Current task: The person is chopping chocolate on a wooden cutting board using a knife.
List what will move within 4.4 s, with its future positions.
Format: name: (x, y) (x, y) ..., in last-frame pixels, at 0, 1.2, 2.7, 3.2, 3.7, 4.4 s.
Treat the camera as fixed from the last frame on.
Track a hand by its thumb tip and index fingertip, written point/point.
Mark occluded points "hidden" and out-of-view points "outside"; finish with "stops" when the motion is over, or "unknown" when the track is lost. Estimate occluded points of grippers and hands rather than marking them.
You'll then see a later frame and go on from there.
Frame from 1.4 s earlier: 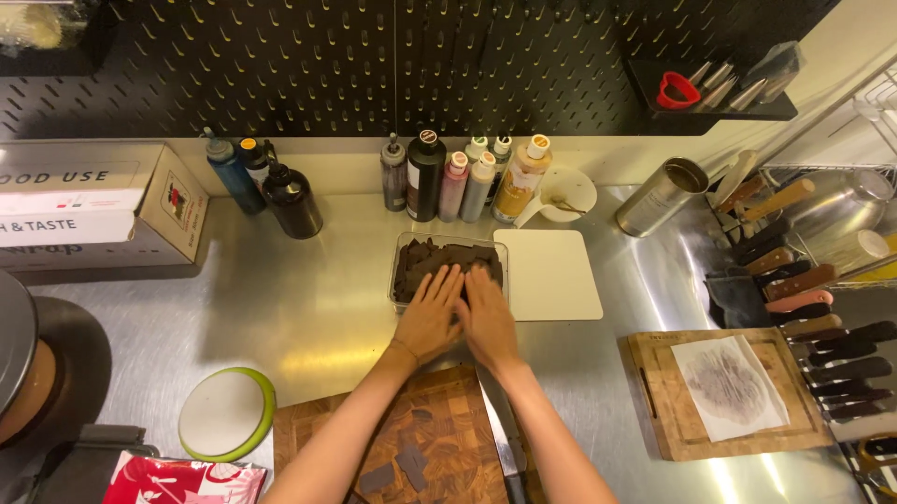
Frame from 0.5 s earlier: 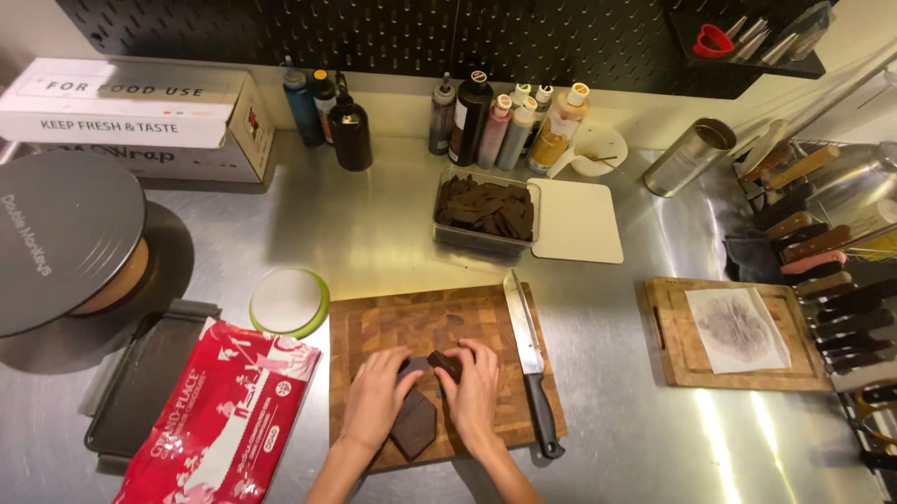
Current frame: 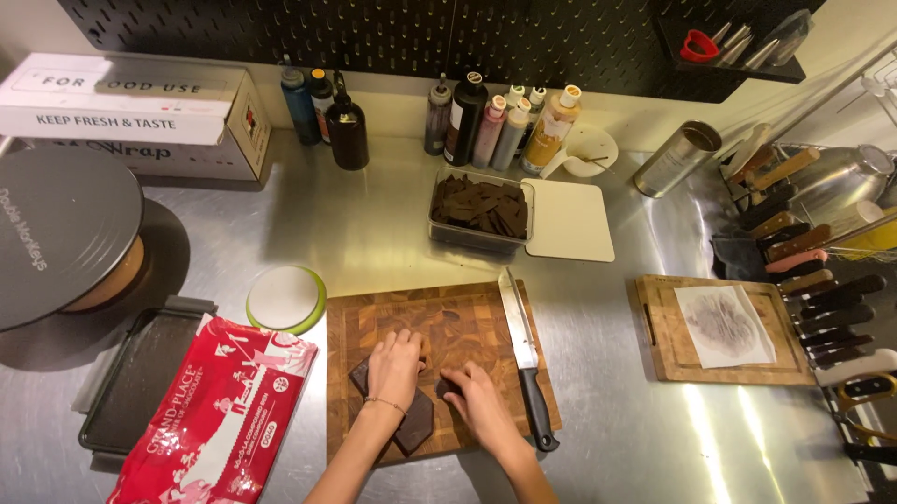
black-handled knife: (526, 358) (526, 358) (472, 387) (474, 384) (472, 386) (473, 391)
small chocolate shard: (447, 386) (465, 220) hidden hidden hidden hidden
left hand: (419, 366)/(416, 347) (363, 305)/(357, 287) (438, 282)/(425, 263) (447, 280)/(434, 264) stops
right hand: (447, 395)/(445, 371) (463, 226)/(464, 217) (492, 408)/(514, 417) stops

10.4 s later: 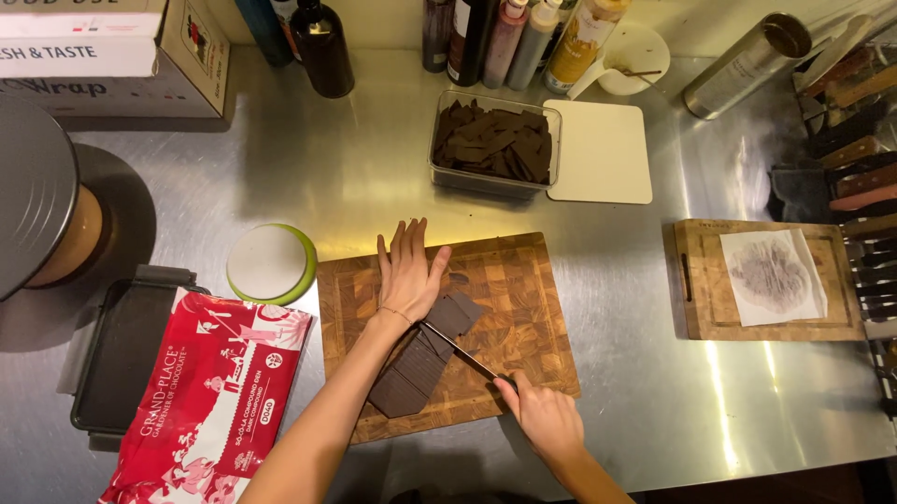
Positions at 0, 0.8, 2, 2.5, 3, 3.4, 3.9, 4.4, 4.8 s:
black-handled knife: (479, 365) (479, 378) (471, 375) (478, 381) (471, 381) (472, 380) (474, 384) stops
left hand: (447, 249)/(419, 219) (437, 257)/(408, 221) (437, 255)/(408, 223) (437, 256)/(403, 221) (432, 259)/(404, 225) (434, 256)/(402, 222) (437, 259)/(405, 224) (439, 255)/(405, 222) (431, 265)/(399, 225)
right hand: (499, 385)/(520, 387) (496, 400)/(523, 403) (490, 394)/(514, 394) (498, 403)/(515, 401) (487, 400)/(516, 408) (493, 399)/(508, 397) (490, 402)/(515, 411) (491, 405)/(502, 398) (493, 413)/(512, 412)

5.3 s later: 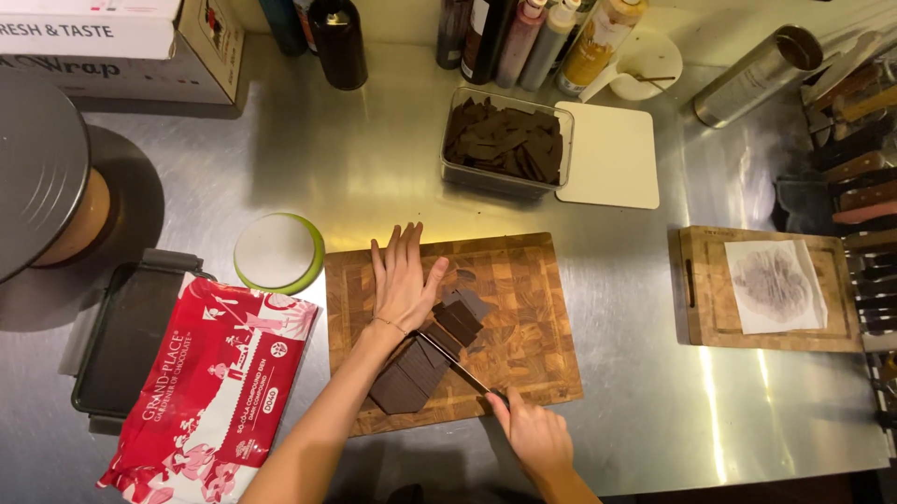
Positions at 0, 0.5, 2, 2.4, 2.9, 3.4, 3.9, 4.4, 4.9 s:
black-handled knife: (474, 381) (477, 388) (473, 388) (471, 385) (473, 391) (470, 374) (534, 356) (555, 322) (548, 325)
left hand: (445, 259)/(415, 224) (443, 261)/(410, 221) (443, 257)/(410, 223) (440, 259)/(408, 224) (434, 264)/(401, 225) (414, 254)/(411, 265) (437, 385)/(418, 342) (458, 356)/(448, 325) (501, 310)/(495, 292)
right hand: (491, 400)/(514, 407) (497, 409)/(515, 416) (489, 405)/(510, 409) (487, 404)/(504, 407) (489, 409)/(515, 417) (498, 391)/(504, 406) (555, 384)/(567, 387) (554, 353)/(587, 339) (522, 306)/(546, 285)

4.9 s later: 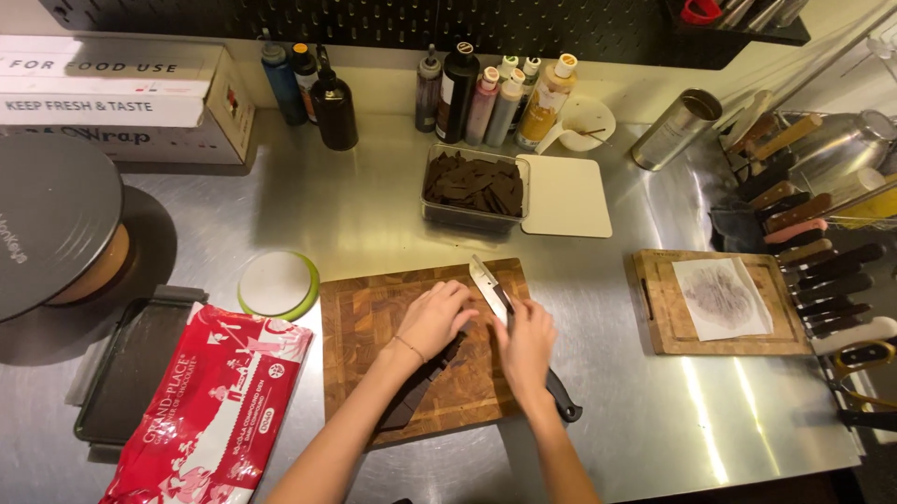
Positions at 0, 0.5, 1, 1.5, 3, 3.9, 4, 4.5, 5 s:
dark chocolate slab: (399, 405) (399, 405) (399, 405) (399, 405) (399, 405) (399, 405) (399, 405) (399, 405) (408, 374)
bunch of cut chocolate strips: (447, 339) (441, 338) (441, 336) (442, 341) (486, 184) stops
small rectangular chocolate piece: hidden hidden hidden hidden (442, 326) (466, 308) (492, 255) hidden hidden
left hand: (475, 318)/(469, 304) (387, 328)/(380, 310) (409, 337)/(401, 320) (367, 340)/(361, 323) (411, 331)/(407, 319) (451, 342)/(436, 334) (454, 262)/(439, 262) (395, 322)/(379, 302) (415, 399)/(384, 338)
right hand: (495, 319)/(515, 299) (489, 312)/(496, 304) (447, 350)/(449, 339) (430, 370)/(461, 309) (492, 241)/(497, 243) (479, 305)/(483, 290) (504, 257)/(504, 252) (554, 336)/(566, 326) (537, 383)/(553, 369)

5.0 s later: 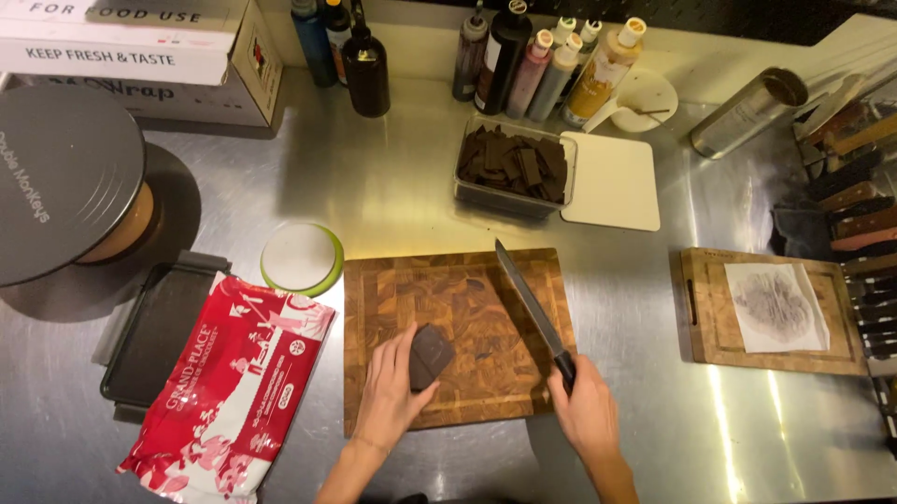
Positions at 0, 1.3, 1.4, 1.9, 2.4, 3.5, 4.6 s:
black-handled knife: (551, 337) (474, 353) (473, 353) (476, 356) (474, 356) (473, 364) (474, 367)
left hand: (435, 385)/(407, 322) (433, 249)/(405, 224) (431, 249)/(405, 226) (437, 252)/(409, 226) (437, 254)/(413, 230) (440, 252)/(412, 226) (449, 250)/(421, 223)
right hand: (560, 377)/(578, 363) (490, 368)/(515, 373) (489, 366)/(515, 372) (491, 372)/(518, 379) (488, 368)/(512, 376) (491, 378)/(514, 384) (488, 383)/(511, 391)

